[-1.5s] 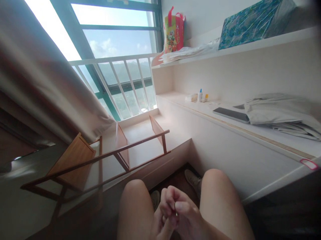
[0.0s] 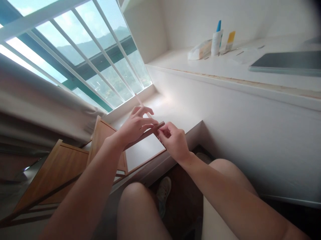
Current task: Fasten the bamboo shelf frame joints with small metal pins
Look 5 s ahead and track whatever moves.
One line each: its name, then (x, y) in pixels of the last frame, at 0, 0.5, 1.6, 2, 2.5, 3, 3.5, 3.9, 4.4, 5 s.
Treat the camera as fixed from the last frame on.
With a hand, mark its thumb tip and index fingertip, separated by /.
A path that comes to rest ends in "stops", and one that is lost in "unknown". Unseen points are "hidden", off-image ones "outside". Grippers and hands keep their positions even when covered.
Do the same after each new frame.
left hand: (155, 126)/(158, 126) (155, 125)/(161, 127) (156, 125)/(159, 127) (157, 127)/(162, 125) (156, 127)/(163, 119) (155, 130)/(163, 119) (156, 130)/(163, 120) (159, 133)/(162, 118) (157, 130)/(163, 120) (156, 131)/(163, 121)
right hand: (159, 132)/(160, 134) (157, 131)/(159, 133) (158, 129)/(161, 133) (158, 130)/(163, 132) (158, 131)/(159, 133) (158, 129)/(161, 138) (173, 130)/(171, 139) (259, 56)/(251, 80) (252, 43)/(256, 39) (262, 44)/(264, 44)

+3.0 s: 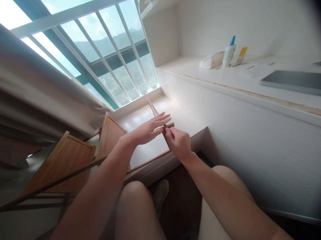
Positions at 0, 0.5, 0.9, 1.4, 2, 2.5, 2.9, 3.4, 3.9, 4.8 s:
thin metal hex key: (271, 64) (271, 64) hidden hidden hidden (232, 72) (173, 134) stops
right hand: (167, 130)/(169, 139) (182, 132)/(179, 141) (274, 74)/(263, 94) (264, 59)/(267, 56) (272, 61)/(275, 61) (234, 85)/(234, 82) (177, 140)/(174, 137) (180, 138)/(175, 136) (179, 140)/(175, 139) (176, 138)/(174, 141)

